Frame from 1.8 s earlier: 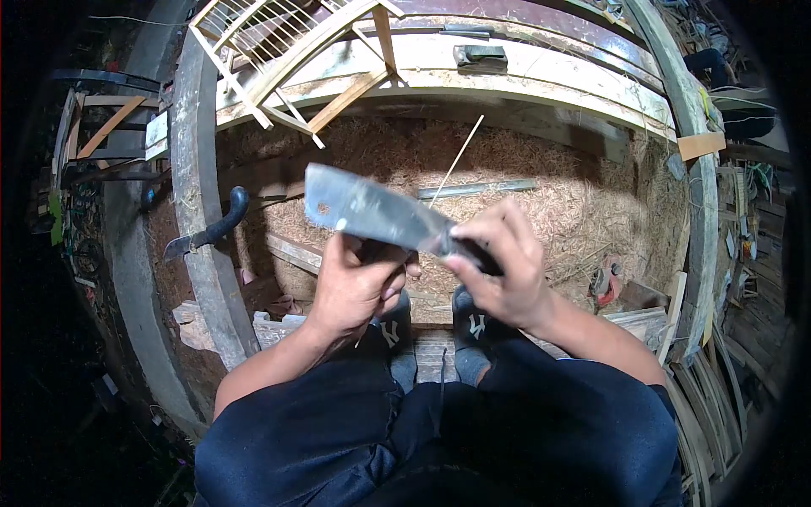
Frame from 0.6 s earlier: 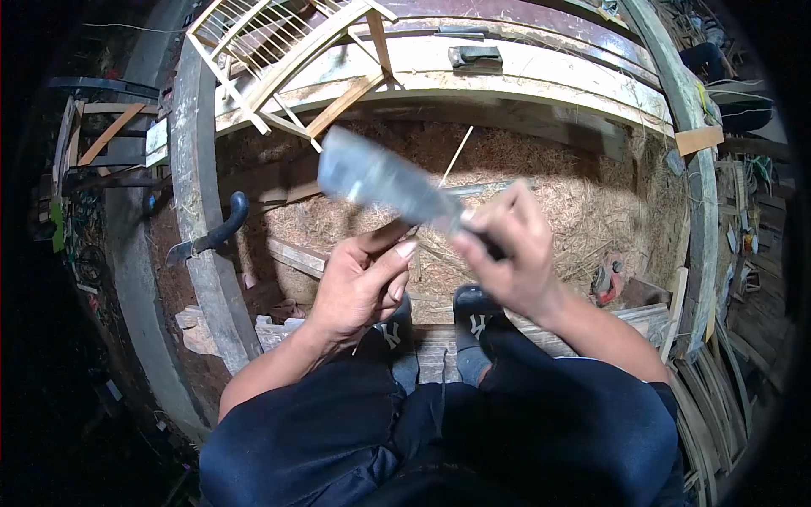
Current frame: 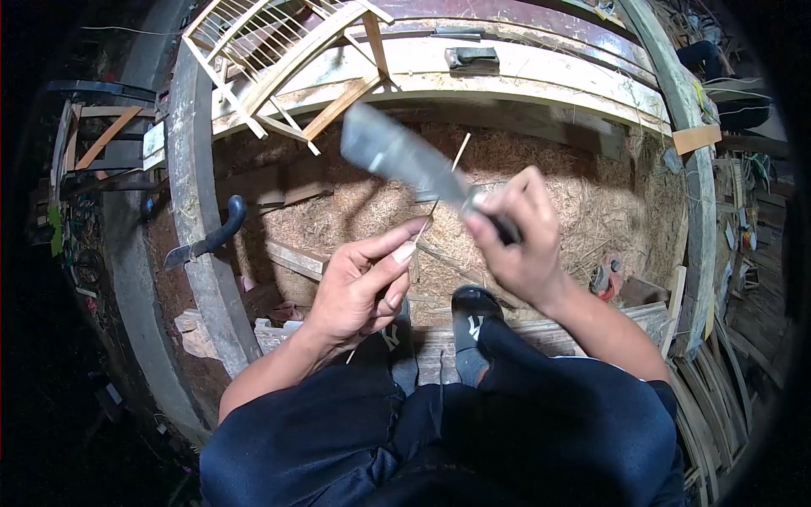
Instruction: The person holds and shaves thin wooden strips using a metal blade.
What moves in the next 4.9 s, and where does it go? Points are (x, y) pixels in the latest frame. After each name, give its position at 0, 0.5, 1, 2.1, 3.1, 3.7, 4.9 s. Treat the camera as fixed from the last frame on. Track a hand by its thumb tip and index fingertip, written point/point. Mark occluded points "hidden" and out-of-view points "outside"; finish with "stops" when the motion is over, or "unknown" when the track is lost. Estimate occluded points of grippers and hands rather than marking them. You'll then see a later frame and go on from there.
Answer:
metal cleaver with dark handle: (431, 172) (449, 159) (516, 155) (385, 248) (402, 224) (508, 153) (414, 265)
thin bamboo strip: (412, 245) (412, 245) (419, 250) (422, 219) (422, 225) (424, 239) (444, 228)
left hand: (406, 252)/(418, 228) (406, 251)/(417, 224) (416, 253)/(428, 229) (395, 244)/(406, 232) (404, 252)/(415, 239) (408, 255)/(424, 231) (414, 269)/(423, 233)
right hand: (460, 229)/(480, 214) (469, 219)/(488, 204) (495, 156)/(488, 169) (433, 278)/(449, 258) (450, 256)/(469, 241) (511, 166)/(516, 174) (447, 296)/(432, 281)

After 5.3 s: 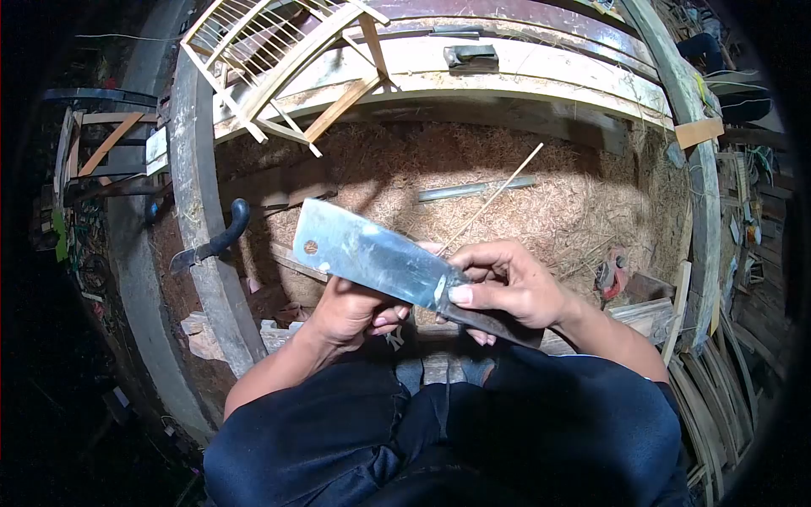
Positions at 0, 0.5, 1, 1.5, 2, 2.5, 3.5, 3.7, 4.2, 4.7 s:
metal cleaver with dark handle: (413, 274) (465, 211) (421, 263) (466, 209) (453, 226) (444, 233) (508, 178) (539, 161) (447, 240) (453, 227)
thin bamboo strip: (454, 241) (438, 239) (424, 251) (422, 248) (423, 233) (443, 218) (456, 205) (458, 210) (453, 197) (462, 182)
left hand: (408, 280)/(421, 270) (409, 272)/(431, 246) (397, 266)/(405, 253) (403, 261)/(414, 251) (400, 251)/(413, 243) (403, 253)/(413, 252) (406, 253)/(420, 239) (402, 254)/(415, 241) (403, 250)/(416, 244) (404, 255)/(417, 261)
right hand: (464, 287)/(442, 279) (501, 234)/(469, 195) (458, 290)/(424, 242) (489, 257)/(454, 211) (487, 258)/(454, 206) (482, 262)/(450, 210) (531, 200)/(498, 151) (564, 170)/(535, 122) (477, 264)/(446, 211) (475, 262)/(442, 212)

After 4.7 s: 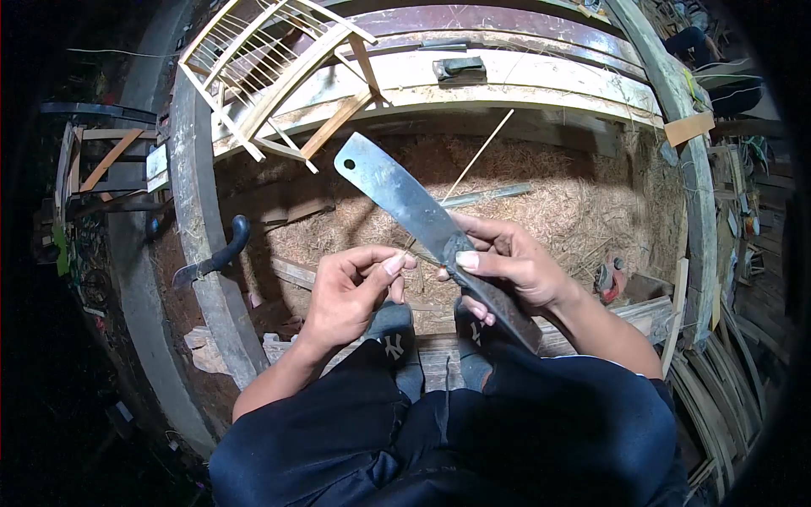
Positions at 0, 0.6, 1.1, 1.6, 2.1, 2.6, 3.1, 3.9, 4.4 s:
metal cleaver with dark handle: (442, 237) (459, 221) (448, 232) (496, 188) (464, 222) (449, 239) (421, 269) (445, 234) (476, 207)
thin bamboo strip: (450, 194) (454, 196) (453, 197) (455, 196) (452, 201) (441, 176) (455, 194) (445, 197) (452, 196)
right hand: (463, 269)/(432, 223) (478, 251)/(443, 205) (478, 257)/(445, 210) (505, 221)/(475, 170) (496, 234)/(464, 186) (483, 266)/(449, 207) (453, 287)/(416, 241) (465, 265)/(431, 220) (510, 223)/(471, 175)

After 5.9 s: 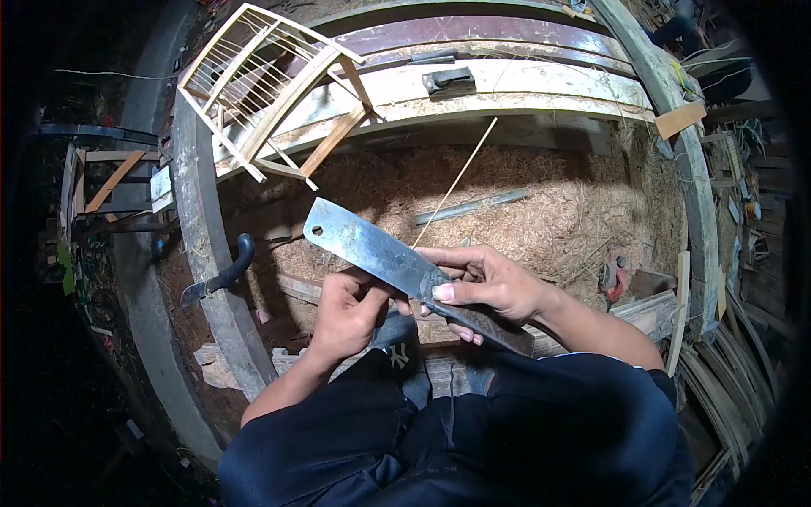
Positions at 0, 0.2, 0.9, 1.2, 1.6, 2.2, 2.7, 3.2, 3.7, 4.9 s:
metal cleaver with dark handle: (416, 276) (423, 271) (474, 209) (479, 214) (574, 146) (415, 285) (424, 277) (477, 209) (517, 187) (412, 283)
left hand: (388, 285)/(406, 289) (392, 279)/(409, 285) (389, 278)/(405, 279) (387, 278)/(403, 278) (385, 275)/(399, 279) (393, 279)/(405, 270) (396, 279)/(409, 285) (387, 274)/(401, 279) (383, 273)/(398, 275) (390, 265)/(406, 269)
right hand: (441, 297)/(407, 255) (451, 288)/(414, 251) (498, 230)/(462, 182) (503, 229)/(466, 181) (583, 151)/(549, 111) (445, 303)/(406, 255) (450, 291)/(416, 250) (496, 238)/(456, 192) (535, 184)/(504, 146) (440, 299)/(402, 251)

